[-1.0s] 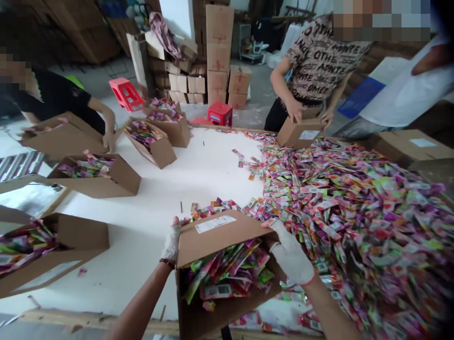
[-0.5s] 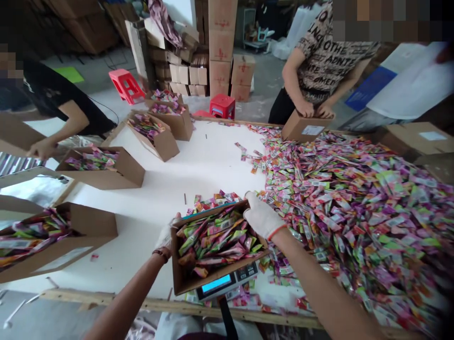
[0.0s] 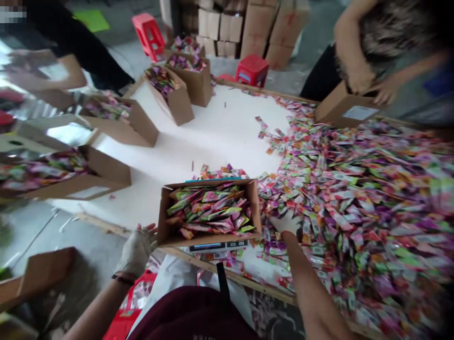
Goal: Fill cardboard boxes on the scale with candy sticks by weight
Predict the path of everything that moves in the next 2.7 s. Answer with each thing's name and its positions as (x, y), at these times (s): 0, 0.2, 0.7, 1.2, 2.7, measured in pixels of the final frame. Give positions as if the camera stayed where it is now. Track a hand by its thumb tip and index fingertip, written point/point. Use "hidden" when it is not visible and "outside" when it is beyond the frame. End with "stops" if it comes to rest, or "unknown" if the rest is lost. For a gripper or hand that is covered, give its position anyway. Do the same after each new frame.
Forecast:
cardboard box with white label: (209, 213) (209, 213) (212, 206) stops
handful of candy sticks: hidden hidden (332, 206) (204, 193) hidden
right hand: (269, 213)/(292, 208) (275, 217)/(281, 213) (321, 225)/(317, 216) (211, 215)/(196, 199) (262, 220)/(257, 217)

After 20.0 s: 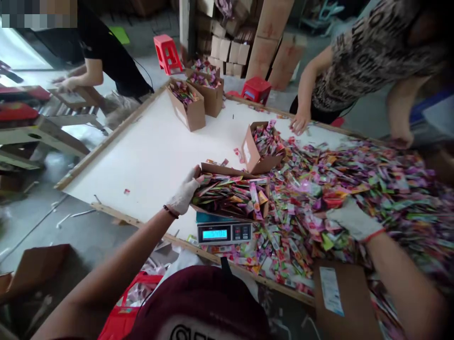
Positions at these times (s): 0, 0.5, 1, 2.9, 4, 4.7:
handful of candy sticks: (328, 204) (207, 204) hidden hidden hidden hidden
right hand: (310, 212)/(320, 212) (218, 218)/(211, 203) unknown

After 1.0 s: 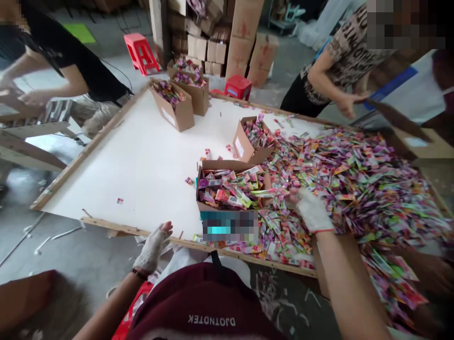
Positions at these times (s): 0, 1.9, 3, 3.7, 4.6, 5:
left hand: (168, 223)/(171, 223) (180, 240)/(181, 237) unknown

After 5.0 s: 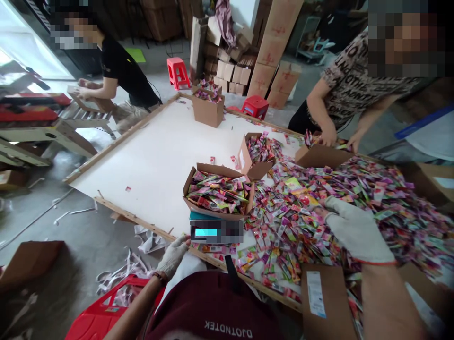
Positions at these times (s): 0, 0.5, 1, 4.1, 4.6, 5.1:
cardboard box with white label: (325, 300) (325, 300) (325, 300) hidden (259, 235) (225, 193)
left hand: (192, 238)/(191, 238) (171, 183)/(178, 185) (164, 183)/(173, 186) unknown

